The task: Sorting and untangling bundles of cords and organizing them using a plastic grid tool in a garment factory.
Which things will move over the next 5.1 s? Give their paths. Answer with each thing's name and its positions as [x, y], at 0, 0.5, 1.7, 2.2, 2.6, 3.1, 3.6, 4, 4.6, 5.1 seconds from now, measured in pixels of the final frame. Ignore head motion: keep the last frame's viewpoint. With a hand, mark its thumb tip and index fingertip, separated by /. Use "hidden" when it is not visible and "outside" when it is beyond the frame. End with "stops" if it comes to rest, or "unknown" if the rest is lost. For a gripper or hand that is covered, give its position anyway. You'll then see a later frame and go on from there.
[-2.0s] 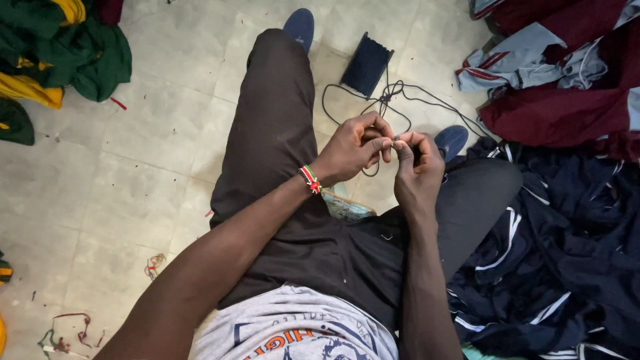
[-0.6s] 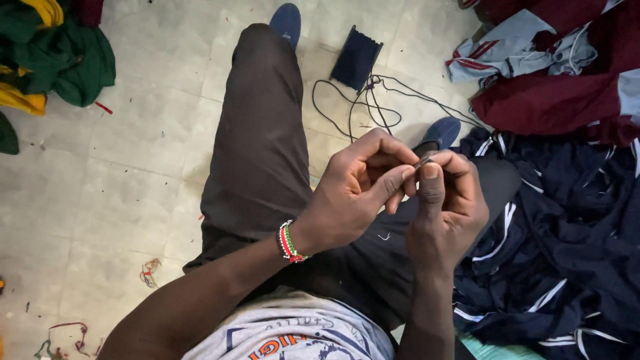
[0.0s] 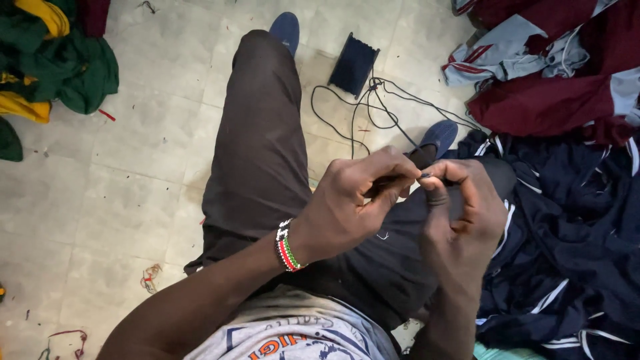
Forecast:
left hand: [406, 175]/[417, 177] [416, 184]/[422, 186] [411, 202]/[427, 190] [386, 199]/[404, 181] [393, 177]/[397, 190] [385, 187]/[386, 205] [374, 190]/[389, 179] [378, 195]/[388, 188] [369, 165]/[374, 167] [372, 169]/[378, 168]
right hand: [424, 170]/[424, 179] [414, 181]/[420, 176] [425, 199]/[440, 190] [406, 195]/[418, 188] [387, 192]/[403, 184] [387, 201]/[397, 199] [384, 191]/[401, 194] [390, 193]/[395, 202] [494, 155]/[533, 147] [381, 177]/[379, 177]

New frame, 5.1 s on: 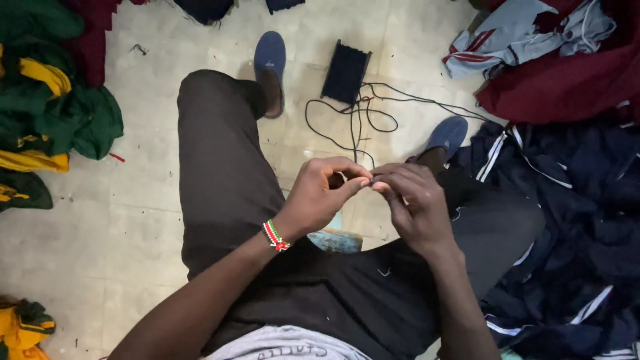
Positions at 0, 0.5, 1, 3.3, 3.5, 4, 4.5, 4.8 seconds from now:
plastic grid wound with navy cord: [346, 73] [346, 73] [346, 73] hidden [308, 33] [311, 108] [345, 143] [339, 19]
loose length of dark cord: [358, 120] [353, 123] [359, 127] [374, 181] [356, 161] [357, 141] [419, 249] [341, 241]
left hand: [364, 179]/[370, 176] [366, 172]/[374, 171] [366, 178]/[372, 175] outside [285, 26]/[271, 26] [302, 104]/[293, 103] [334, 127]/[338, 121] [313, 60]/[318, 23]
right hand: [372, 185]/[372, 185] [449, 142]/[414, 131] [379, 176]/[379, 189] [494, 196]/[480, 192] [420, 195]/[415, 191] [426, 172]/[431, 178] [424, 136]/[414, 145] [379, 194]/[380, 163]

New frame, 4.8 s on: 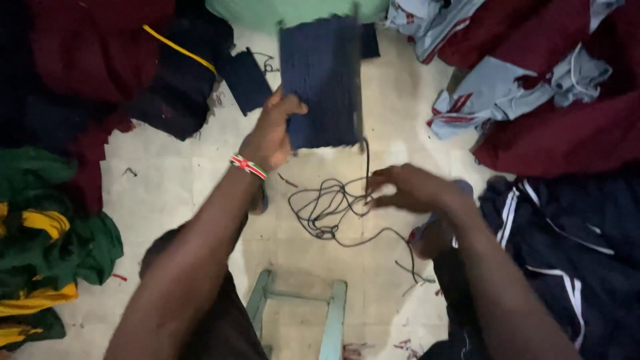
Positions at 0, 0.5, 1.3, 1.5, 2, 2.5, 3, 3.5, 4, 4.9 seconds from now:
plastic grid wound with navy cord: [321, 83] [349, 100] [379, 131] [401, 134] [386, 151] [446, 149] [387, 219] [399, 197] [507, 170] [474, 164]
looped bundle of navy cord: hidden hidden hidden hidden hidden [382, 149] [318, 100] [355, 175] [385, 176] [375, 175]
left hand: [306, 112]/[306, 87] [334, 124]/[334, 100] [382, 144]/[386, 118] [382, 152]/[392, 138] [361, 126]/[399, 140] [382, 153]/[383, 167] [286, 63]/[309, 55] [394, 181]/[400, 176] [337, 192]/[370, 179] [363, 155]/[380, 171]
right hand: [370, 205]/[369, 183] [365, 160]/[373, 187] [419, 115]/[419, 125] [442, 114]/[437, 122] [425, 129]/[422, 136] [451, 142]/[466, 143] [384, 179]/[387, 166] [435, 156]/[431, 160] [536, 154]/[542, 164] [510, 147]/[516, 151]

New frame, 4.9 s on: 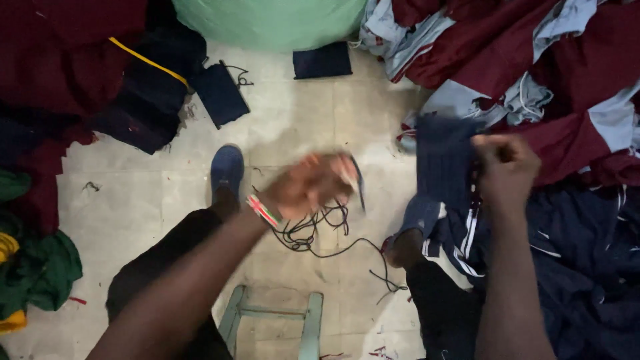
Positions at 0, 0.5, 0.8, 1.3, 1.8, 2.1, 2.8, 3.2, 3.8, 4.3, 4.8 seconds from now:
plastic grid wound with navy cord: [446, 160] [430, 157] [447, 158] [419, 135] [414, 193] [417, 167] [384, 200] [431, 177] [437, 133] [414, 147] [365, 222]
looped bundle of navy cord: [348, 180] [360, 212] [347, 202] [374, 208] [312, 113] [353, 184] [332, 168] [333, 143] [351, 202] [350, 186] [310, 127]
left hand: [334, 161]/[352, 175] [373, 194]/[382, 196] [352, 180]/[384, 185] [373, 181]/[401, 184] [291, 85]/[323, 73] [368, 196]/[377, 176] [348, 145]/[369, 152] [321, 118]/[335, 127] [356, 189]/[352, 193] [369, 186]/[388, 190] [319, 107]/[342, 117]
right hand: [477, 142]/[483, 145] [486, 138]/[489, 142] [496, 135]/[497, 143] [483, 116]/[464, 104] [417, 179]/[418, 175] [457, 134]/[467, 145] [420, 159]/[429, 152] [440, 163]/[448, 163] [477, 118]/[481, 129] [467, 120]/[468, 125] [383, 194]/[388, 193]

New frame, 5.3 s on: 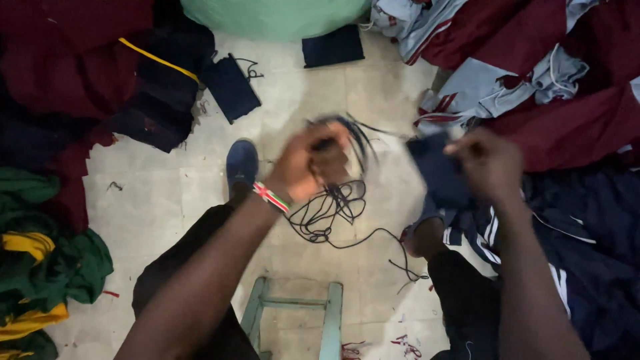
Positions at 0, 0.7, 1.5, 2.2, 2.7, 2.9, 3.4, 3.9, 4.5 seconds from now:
plastic grid wound with navy cord: [439, 170] [425, 173] [396, 214] [382, 216] [429, 172] [384, 229] [417, 168] [442, 123] [431, 118]
looped bundle of navy cord: [340, 142] [328, 152] [310, 132] [301, 137] [352, 175] [309, 127] [337, 144] [366, 202] [357, 198]
left hand: [331, 127]/[338, 144] [322, 131]/[339, 142] [318, 106]/[338, 110] [307, 112]/[330, 108] [343, 153]/[354, 167] [318, 109]/[340, 106] [315, 112]/[338, 142] [362, 209]/[386, 227] [360, 172]/[385, 194]
right hand: [454, 152]/[455, 151] [439, 152]/[443, 151] [392, 189]/[394, 193] [389, 187]/[392, 192] [458, 162]/[450, 152] [385, 199]/[389, 202] [445, 146]/[444, 143] [496, 116]/[493, 121] [485, 108]/[481, 110]

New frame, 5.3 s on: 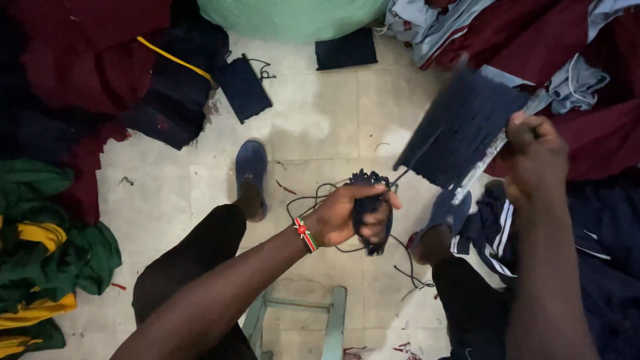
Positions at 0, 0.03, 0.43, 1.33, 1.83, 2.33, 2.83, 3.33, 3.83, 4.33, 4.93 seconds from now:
plastic grid wound with navy cord: [462, 128] [465, 134] [403, 211] [434, 133] [399, 232] [429, 202] [451, 157] [439, 144] [404, 221] [436, 203] [462, 166]
looped bundle of navy cord: [370, 210] [368, 211] [336, 152] [360, 196] [328, 133] [345, 147] [377, 211] [368, 197] [330, 138] [353, 152] [380, 202]
left hand: [376, 182]/[389, 200] [376, 181]/[385, 204] [363, 146]/[377, 150] [369, 177]/[403, 184] [350, 125]/[366, 124] [349, 125]/[360, 144] [380, 194]/[380, 211] [345, 144]/[401, 179] [341, 113]/[369, 130] [347, 138]/[360, 148] [375, 190]/[368, 204]
right hand: [513, 121]/[511, 124] [516, 125]/[514, 129] [435, 173]/[439, 173] [489, 117]/[487, 115] [412, 195]/[419, 196] [432, 175]/[439, 174] [493, 131]/[495, 132] [496, 121]/[498, 122] [423, 184]/[424, 185] [431, 175]/[434, 178] [487, 144]/[494, 151]

